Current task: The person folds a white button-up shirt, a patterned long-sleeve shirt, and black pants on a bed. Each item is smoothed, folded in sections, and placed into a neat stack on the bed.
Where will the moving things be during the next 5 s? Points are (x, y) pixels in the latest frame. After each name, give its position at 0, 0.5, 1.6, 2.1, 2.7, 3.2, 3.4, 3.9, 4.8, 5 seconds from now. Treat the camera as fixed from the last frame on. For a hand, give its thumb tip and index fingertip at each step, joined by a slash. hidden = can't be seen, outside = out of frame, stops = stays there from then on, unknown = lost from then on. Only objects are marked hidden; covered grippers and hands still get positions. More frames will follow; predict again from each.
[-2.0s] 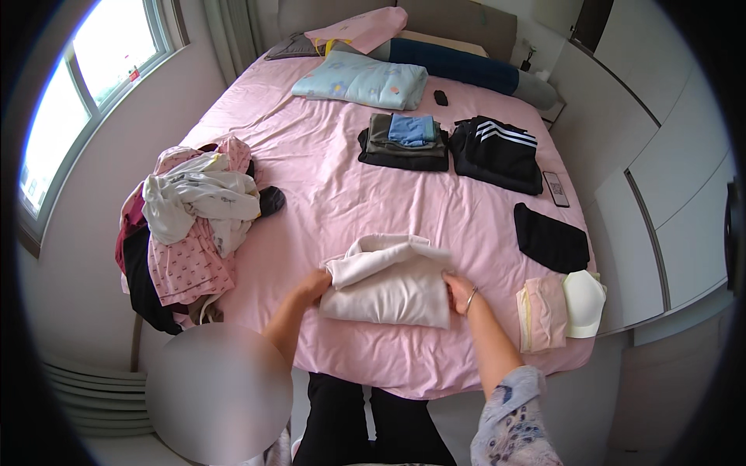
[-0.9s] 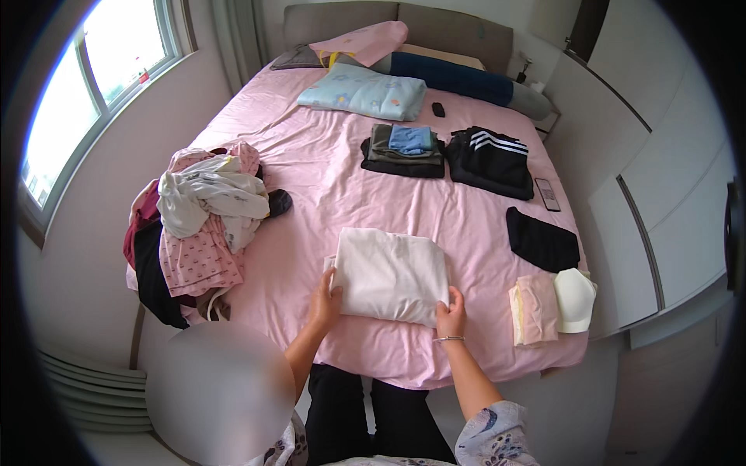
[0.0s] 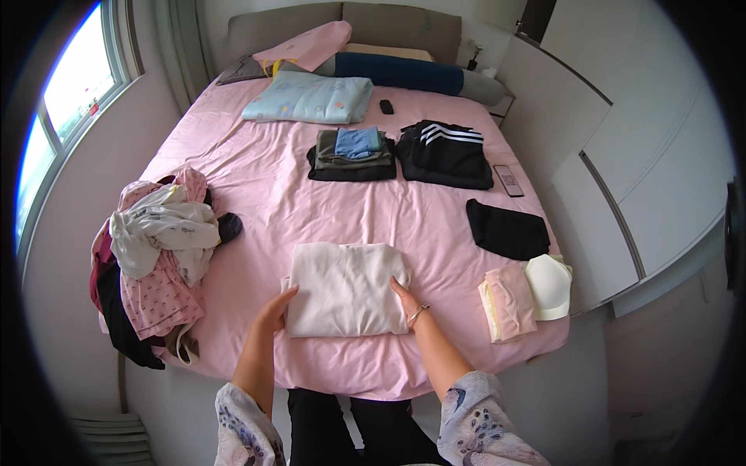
folded off-white shirt: (346, 290) (366, 279) (502, 229) (505, 224) stops
left hand: (298, 286)/(305, 293) (322, 270)/(324, 269) (472, 238)/(464, 224) (448, 269)/(439, 249) (346, 354)/(333, 330) (315, 350)/(292, 332) (300, 346)/(277, 331) (303, 345)/(280, 327) (183, 296)/(173, 290) (156, 249)/(134, 251)
right hand: (391, 278)/(379, 286) (410, 264)/(409, 266) (530, 241)/(540, 233) (515, 292)/(519, 280) (448, 346)/(462, 327) (434, 339)/(461, 322) (439, 338)/(464, 326) (442, 335)/(464, 322) (428, 329)/(450, 315) (428, 331)/(449, 317)

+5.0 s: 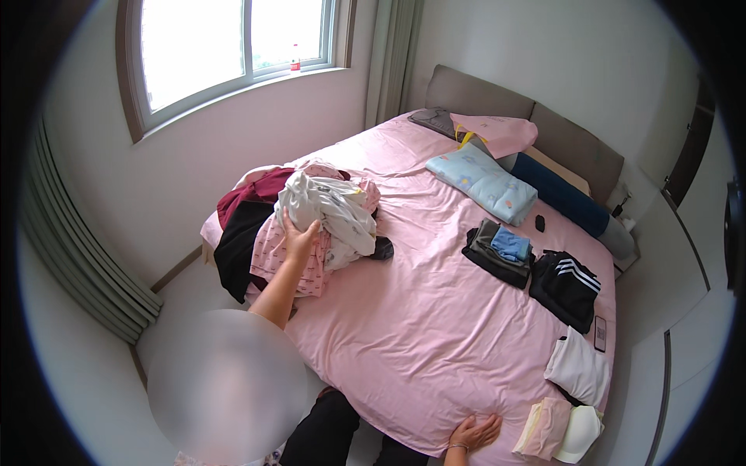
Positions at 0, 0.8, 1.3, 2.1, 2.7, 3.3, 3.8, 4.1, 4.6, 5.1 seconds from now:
white nightshirt with yellow and gray pattern: (328, 210) (394, 331) (389, 337) (404, 365) (460, 402) (434, 341) (437, 398) (438, 409) (442, 417) (457, 429)
left hand: (316, 224)/(293, 209) (403, 415)/(403, 409) (376, 327)/(364, 312) outside (400, 336)/(407, 340) (402, 307)/(420, 305) (385, 395)/(406, 393) (371, 457)/(383, 452) (404, 413)/(404, 391) (438, 415)/(446, 403)
right hand: (474, 416)/(496, 415) (472, 417)/(495, 413) (456, 438)/(478, 427) (424, 419)/(421, 418) outside (482, 429)/(480, 420) (442, 430)/(447, 423) (478, 437)/(480, 427) (509, 457)/(500, 456) outside/(517, 464)

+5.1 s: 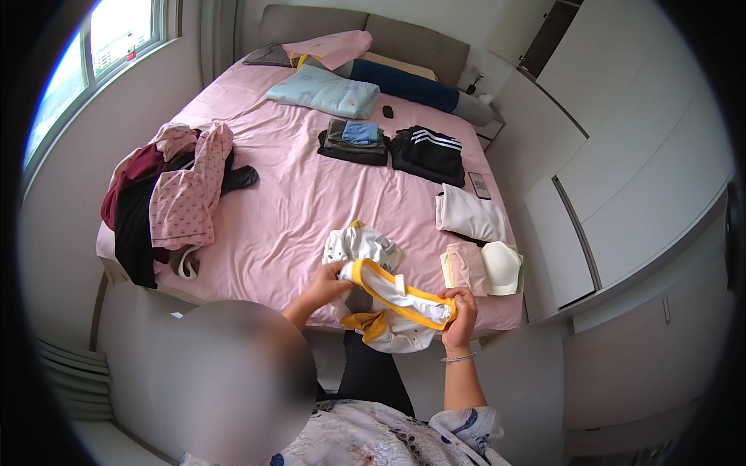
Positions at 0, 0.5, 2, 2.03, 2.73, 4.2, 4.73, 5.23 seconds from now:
white nightshirt with yellow and gray pattern: (382, 294) (349, 274) (367, 295) (370, 295) (378, 287) (328, 255) (333, 255) (335, 257)
left hand: (357, 284)/(358, 272) (276, 220)/(266, 208) (309, 312)/(308, 309) (316, 319)/(316, 316) (287, 300)/(290, 295) (208, 152)/(209, 157) (294, 277)/(292, 260) (287, 310)/(284, 310)
right hand: (460, 295)/(451, 295) (411, 289)/(412, 281) (490, 246)/(482, 244) (492, 247)/(483, 244) (499, 259)/(496, 264) (492, 185)/(500, 198) (386, 293)/(391, 274) (370, 316)/(368, 317)

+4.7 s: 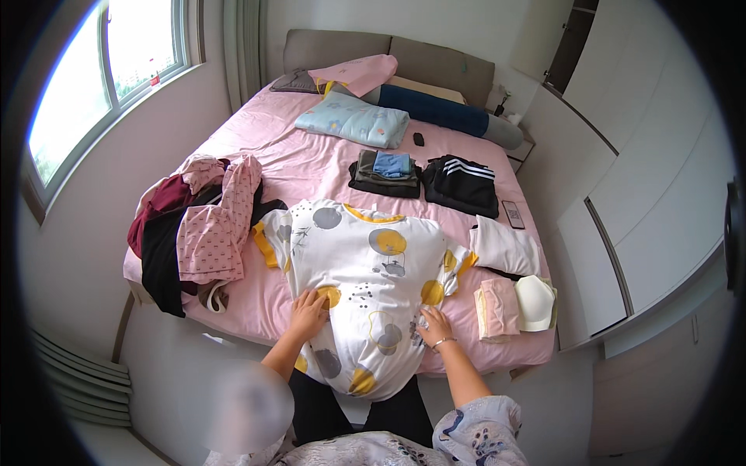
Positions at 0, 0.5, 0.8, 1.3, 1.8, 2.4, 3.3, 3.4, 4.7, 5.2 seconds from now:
white nightshirt with yellow and gray pattern: (364, 291) (366, 294) (365, 295) (358, 278) (363, 277) (374, 269) (371, 284) (373, 282) (366, 272) (364, 271)
left hand: (324, 314)/(322, 297) (316, 346)/(313, 345) (294, 325)/(303, 328) (298, 293)/(299, 289) (297, 336)/(288, 331) (268, 294)/(275, 286) (300, 338)/(304, 333) (286, 332)/(292, 324) (285, 308)/(281, 287) (302, 298)/(299, 279)
right hand: (418, 329)/(423, 309) (400, 352)/(399, 353) (437, 334)/(429, 334) (433, 302)/(425, 306) (374, 336)/(382, 341) (477, 301)/(461, 295) (462, 331)/(461, 335) (478, 326)/(474, 327) (451, 337)/(447, 331) (484, 315)/(477, 319)

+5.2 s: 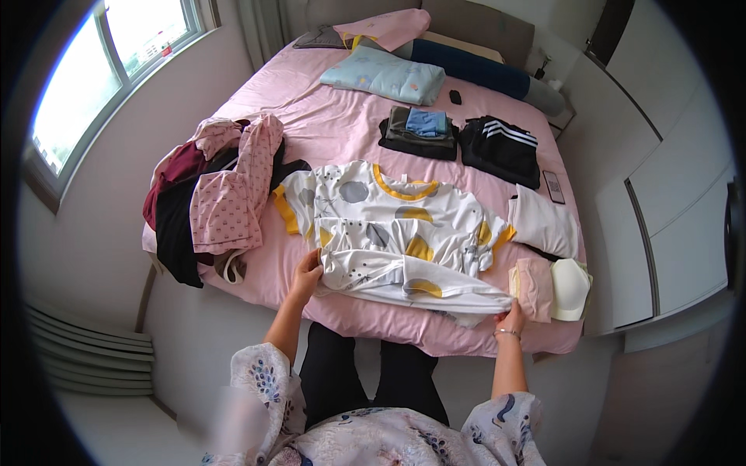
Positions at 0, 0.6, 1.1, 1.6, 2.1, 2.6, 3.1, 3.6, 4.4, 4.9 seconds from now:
white nightshirt with yellow and gray pattern: (393, 241) (391, 240) (392, 282) (378, 285) (386, 281) (384, 282) (391, 276) (414, 235) (423, 143) (425, 160)
left hand: (324, 268)/(322, 247) (308, 276)/(306, 268) (243, 336)/(245, 331) (278, 358)/(278, 350) (316, 351)/(313, 351) (303, 360)/(305, 358) (246, 332)/(244, 328) (322, 168)/(329, 161) (235, 51)/(243, 35) (276, 76)/(282, 76)
right hand: (516, 298)/(508, 301) (500, 316)/(502, 315) (544, 363)/(543, 357) (530, 359)/(529, 352) (482, 347)/(478, 338) (451, 355)/(450, 348) (525, 368)/(525, 364) (525, 220)/(519, 214) (629, 152)/(620, 140) (598, 132)/(589, 131)

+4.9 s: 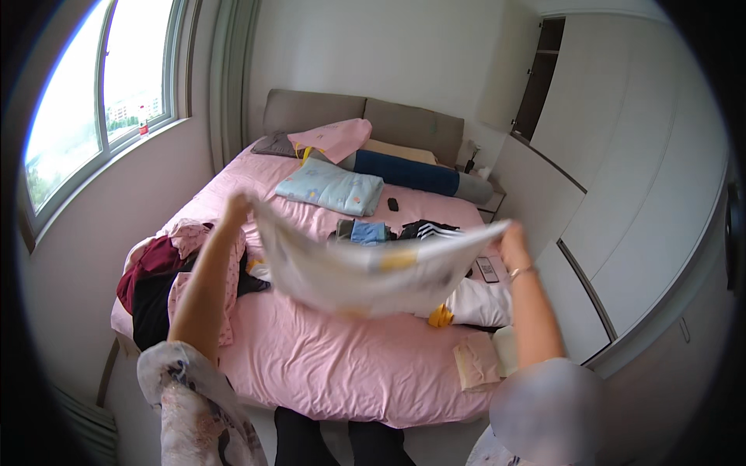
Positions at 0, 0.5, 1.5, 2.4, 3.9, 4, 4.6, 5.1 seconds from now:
white nightshirt with yellow and gray pattern: (367, 270) (353, 260) (345, 351) (347, 325) (344, 333) (339, 339) (340, 345) (339, 356)
left hand: (249, 197)/(253, 197) (198, 253)/(202, 244) (210, 406)/(208, 394) (223, 339)/(226, 330) (234, 375)/(231, 379) (228, 381)/(225, 387) (243, 392)/(245, 395) (227, 407)/(225, 408)
right hand: (506, 220)/(499, 221) (531, 289)/(526, 280) (489, 414)/(488, 408) (465, 353)/(462, 347) (467, 393)/(463, 397) (465, 403)/(461, 405) (443, 404)/(433, 408) (462, 417)/(459, 418)

